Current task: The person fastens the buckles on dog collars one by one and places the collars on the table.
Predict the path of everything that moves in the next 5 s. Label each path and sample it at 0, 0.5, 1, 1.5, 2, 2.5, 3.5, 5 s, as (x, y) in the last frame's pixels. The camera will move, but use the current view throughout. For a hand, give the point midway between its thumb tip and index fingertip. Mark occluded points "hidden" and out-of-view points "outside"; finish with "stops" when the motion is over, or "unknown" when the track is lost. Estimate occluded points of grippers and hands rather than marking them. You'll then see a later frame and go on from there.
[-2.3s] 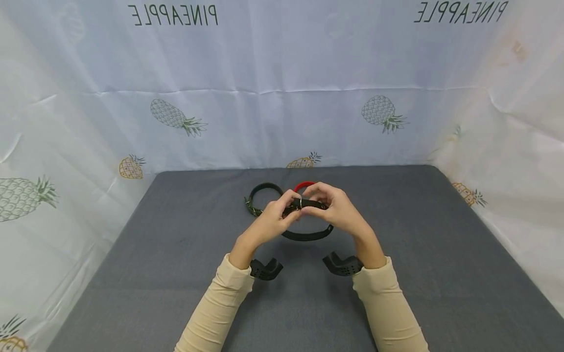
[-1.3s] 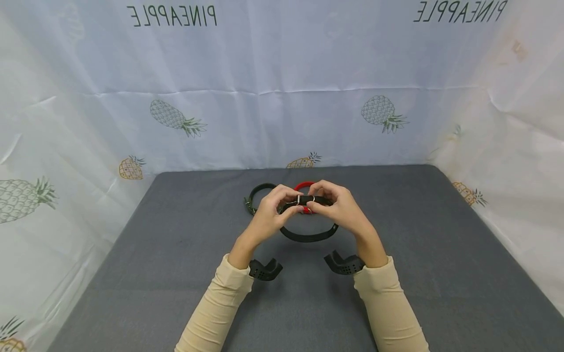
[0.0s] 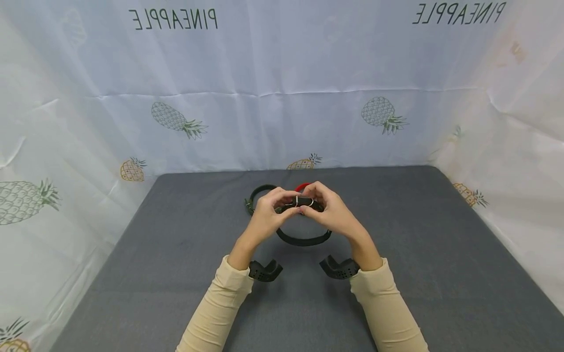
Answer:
black dog collar: (303, 222) (303, 222) (305, 219) (303, 218) (301, 217) (300, 214) (303, 209) (299, 212)
left hand: (301, 204) (301, 205) (299, 201) (298, 203) (296, 201) (289, 196) (276, 187) (294, 201)

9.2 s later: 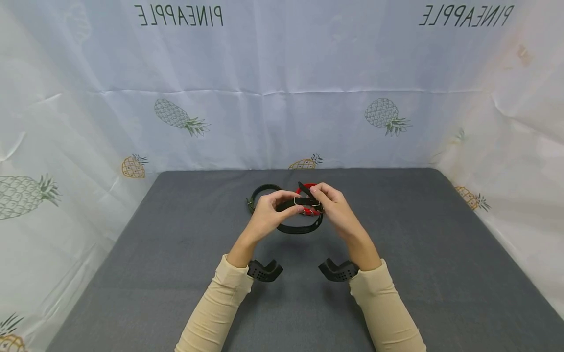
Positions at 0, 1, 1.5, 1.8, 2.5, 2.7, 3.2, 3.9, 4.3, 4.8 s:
black dog collar: (298, 213) (297, 212) (297, 214) (297, 214) (300, 215) (300, 215) (300, 215) (295, 206) (300, 205) (309, 201)
left hand: (301, 205) (302, 206) (301, 206) (301, 206) (301, 203) (302, 203) (302, 202) (287, 189) (289, 190) (284, 188)
right hand: (311, 193) (308, 201) (312, 202) (311, 202) (310, 201) (311, 203) (311, 206) (314, 198) (322, 196) (330, 193)

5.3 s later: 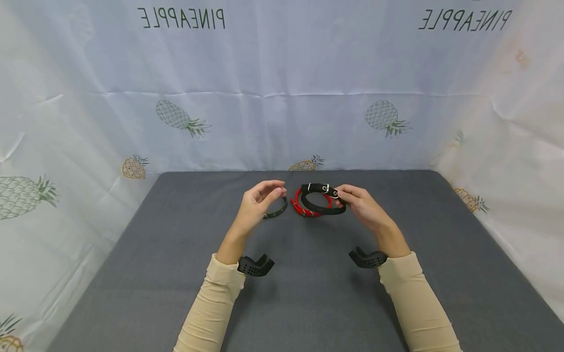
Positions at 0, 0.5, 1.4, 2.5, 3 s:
black dog collar: (323, 199) (340, 195) (358, 196) (356, 203) (356, 203)
right hand: (335, 195) (348, 193) (363, 200) (358, 217) (358, 214)

